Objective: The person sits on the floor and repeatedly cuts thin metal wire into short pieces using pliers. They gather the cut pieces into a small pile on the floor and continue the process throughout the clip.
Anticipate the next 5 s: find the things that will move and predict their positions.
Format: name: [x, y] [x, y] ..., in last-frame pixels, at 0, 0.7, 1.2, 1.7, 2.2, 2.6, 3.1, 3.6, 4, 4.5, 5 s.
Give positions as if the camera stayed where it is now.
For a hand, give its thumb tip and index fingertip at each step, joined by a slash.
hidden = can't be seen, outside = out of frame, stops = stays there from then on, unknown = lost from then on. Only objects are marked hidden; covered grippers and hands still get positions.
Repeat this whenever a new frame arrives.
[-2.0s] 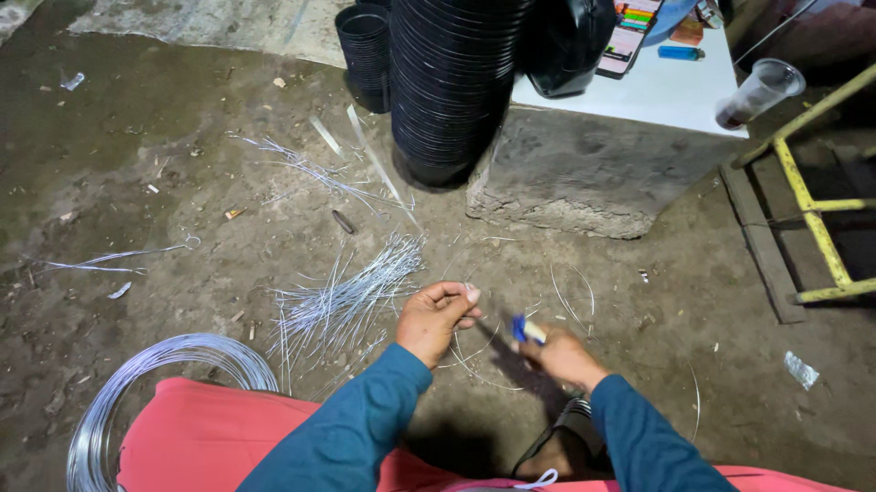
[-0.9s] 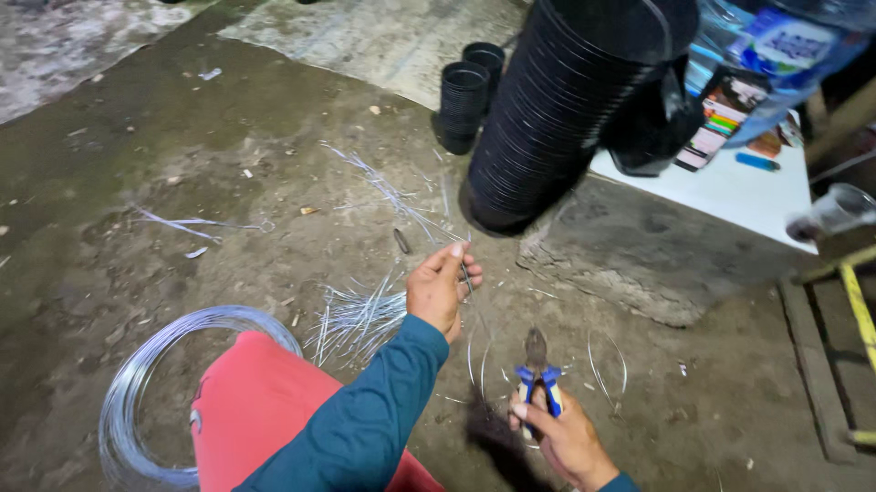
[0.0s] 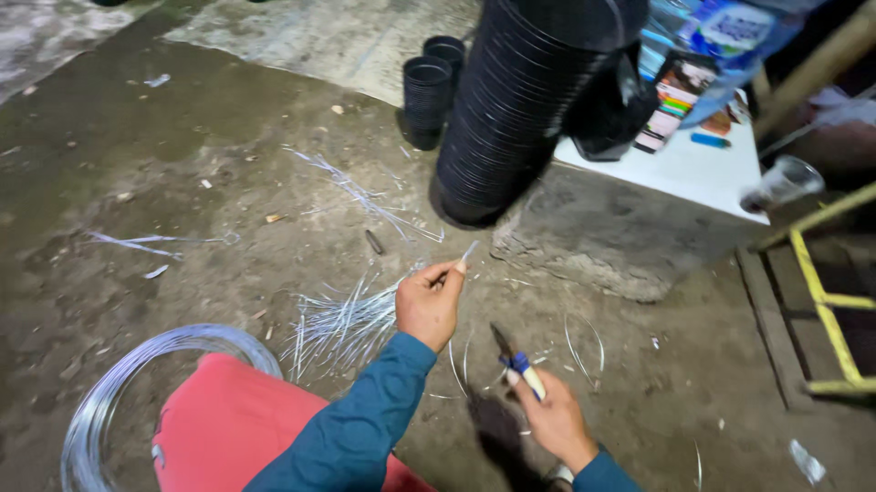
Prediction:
blue and cream handled pliers: [516, 362] [541, 348] [540, 352] [551, 371] [555, 410] [549, 413] [548, 424] [569, 443] stops
twisted bunch of thin wire strands: [465, 256] [514, 305] [504, 316] [495, 317] [350, 149] hidden hidden hidden hidden hidden hidden
left hand: [461, 267]/[462, 265] [504, 315]/[500, 311] [505, 323]/[500, 330] [493, 322]/[494, 317] [424, 198]/[418, 160] [550, 310]/[552, 265] [568, 346]/[568, 304] [507, 294]/[502, 270] [441, 285]/[441, 270] [397, 349]/[392, 345] [422, 324]/[418, 322]
right hand: [511, 380]/[511, 385] [535, 365]/[541, 364] [537, 374]/[537, 386] [557, 393]/[569, 407] [561, 431]/[572, 428] [559, 437]/[564, 433] [562, 443]/[566, 436] [445, 413]/[445, 400] [438, 410]/[436, 408] [440, 407]/[436, 400] [466, 361]/[469, 361]

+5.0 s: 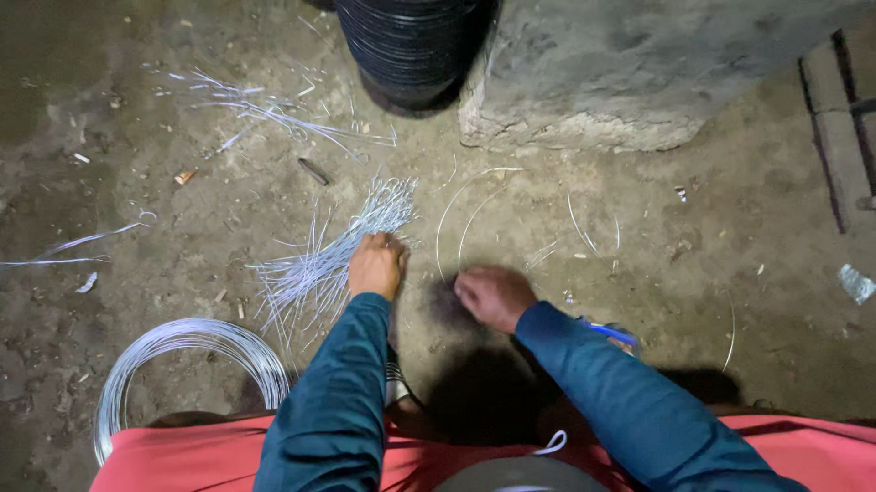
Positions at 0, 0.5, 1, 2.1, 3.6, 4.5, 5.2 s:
thin wire strands with hooked end: [456, 277] [462, 249] [504, 249] [582, 244] [667, 231] [680, 237] [669, 238]
left hand: [402, 255]/[399, 253] [455, 218]/[449, 207] [502, 241]/[514, 238] [582, 268]/[584, 265] [571, 328]/[601, 320] [596, 340]/[624, 341] [587, 341]/[619, 330]
right hand: [459, 293]/[463, 291] [488, 252]/[494, 246] [512, 277]/[513, 268] [606, 230]/[579, 232] [830, 86]/[803, 100] [804, 109]/[825, 64] [777, 116]/[801, 73]

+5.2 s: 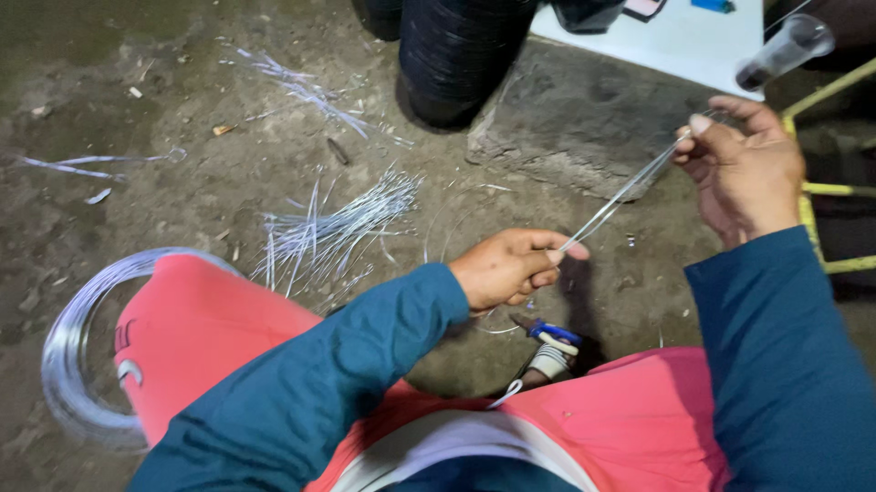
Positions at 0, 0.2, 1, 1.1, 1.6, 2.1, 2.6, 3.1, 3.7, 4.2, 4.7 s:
thin wire strands with hooked end: [623, 195] [616, 195] [585, 225] [581, 222] [570, 210] [572, 221] [573, 226] [570, 228] [580, 226] [575, 226] [562, 219]
left hand: [556, 260]/[580, 260] [535, 253]/[555, 257] [489, 266]/[507, 268] [479, 260]/[498, 255] [565, 228]/[560, 192] [557, 240]/[560, 229] [560, 241]/[571, 222] [556, 241]/[569, 220] [557, 245]/[572, 224] [557, 245]/[567, 226] [550, 230]/[550, 216]
right hand: [697, 123]/[714, 103] [700, 130]/[705, 106] [688, 182]/[677, 185] [677, 185]/[667, 192] [593, 206]/[586, 211] [584, 222]/[572, 229] [583, 229]/[573, 241] [606, 237]/[582, 228] [623, 231]/[628, 207] [596, 240]/[610, 219] [598, 237]/[615, 209]

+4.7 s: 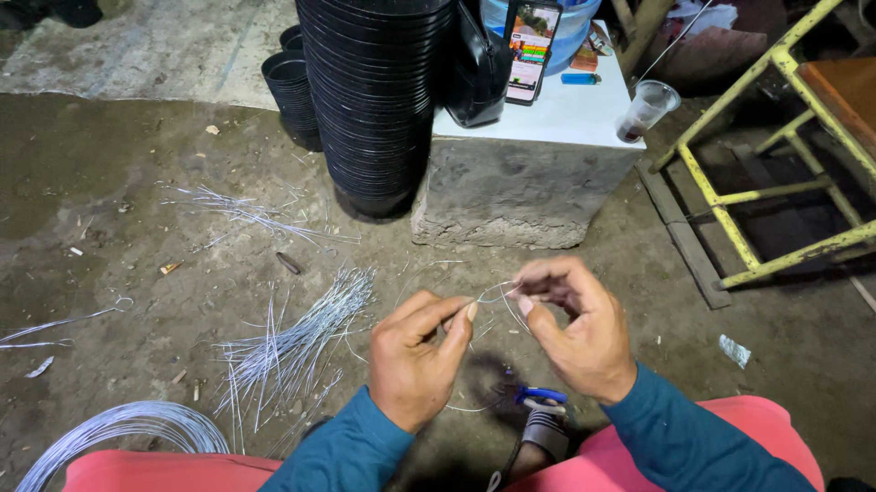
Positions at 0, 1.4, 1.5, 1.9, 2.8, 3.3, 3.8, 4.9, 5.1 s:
thin wire strands with hooked end: [482, 298] [491, 338] [500, 349] [489, 327] [486, 324] [488, 346] [472, 316] [473, 331] [473, 326]
left hand: [470, 313]/[468, 300] [480, 357]/[486, 341] [485, 364]/[492, 348] [476, 340]/[479, 330] [474, 341]/[475, 327] [475, 355]/[477, 346] [463, 333]/[463, 316] [466, 339]/[464, 328] [464, 339]/[463, 327]
right hand: [520, 304]/[527, 276] [498, 330]/[501, 335] [507, 337]/[507, 344] [505, 336]/[497, 337] [501, 333]/[507, 321] [497, 343]/[492, 346] [486, 334]/[480, 332] [491, 339]/[482, 346] [486, 333]/[482, 344]

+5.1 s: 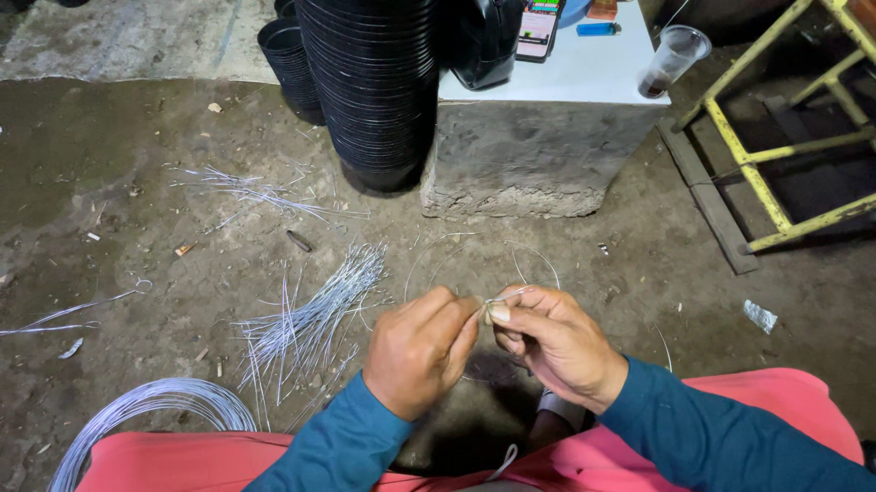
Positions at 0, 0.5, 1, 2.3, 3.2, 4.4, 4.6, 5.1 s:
thin wire strands with hooked end: [486, 303] [486, 296] [485, 315] [500, 328] [507, 345] [507, 334] [509, 336] [512, 345]
left hand: [477, 318]/[475, 306] [476, 314]/[474, 298] [476, 328]/[476, 317] [483, 350]/[487, 331] [486, 365]/[495, 342] [494, 343]/[494, 337] [497, 347]/[496, 341] [502, 358]/[492, 349]
right hand: [501, 310]/[496, 321] [498, 317]/[505, 307] [504, 319]/[500, 308] [536, 325]/[520, 301] [514, 358]/[515, 359] [523, 336]/[519, 330] [522, 336]/[524, 343] [521, 338]/[527, 356]

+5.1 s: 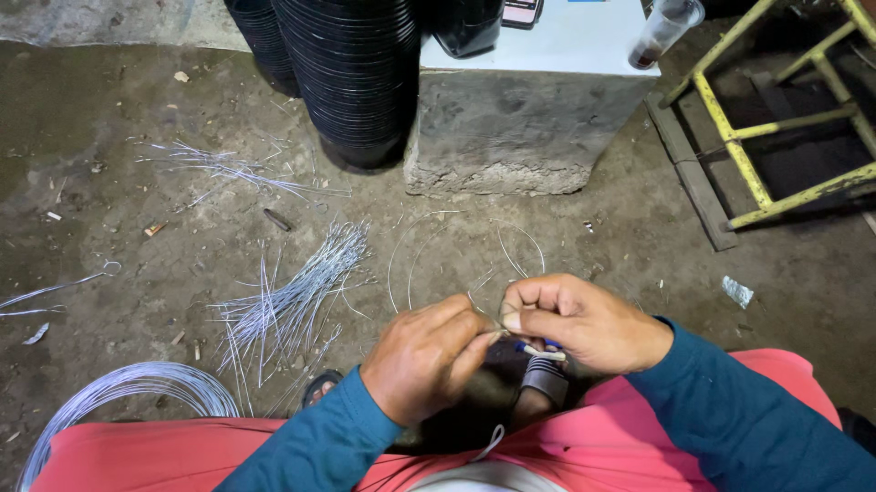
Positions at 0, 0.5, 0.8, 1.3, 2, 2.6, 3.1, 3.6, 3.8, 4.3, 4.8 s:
blue and cream handled pliers: [534, 347] [534, 347] [534, 347] [534, 347] [534, 347] [534, 347] [534, 347] [534, 347] [510, 342] [510, 344] [481, 307]
thin wire strands with hooked end: [501, 329] [501, 329] [500, 331] [500, 324] [433, 233] [468, 225] [477, 206] [466, 206] [511, 210] [532, 194] [458, 153]
left hand: [491, 343]/[481, 334] [493, 346]/[480, 337] [492, 348]/[478, 341] [492, 339]/[485, 330] [457, 301]/[448, 276] [467, 325]/[457, 288] [445, 308]/[443, 291] [448, 294]/[448, 293] [451, 294]/[448, 286] [439, 291]/[434, 274] [402, 256]/[392, 242]
right hand: [510, 322]/[516, 340] [507, 325]/[515, 338] [509, 325]/[516, 339] [508, 324]/[520, 323] [508, 273]/[505, 277] [465, 299]/[463, 304] [455, 294]/[452, 304] [497, 315]/[508, 307] [529, 364]/[532, 346] [527, 348]/[528, 340] [492, 312]/[500, 308]

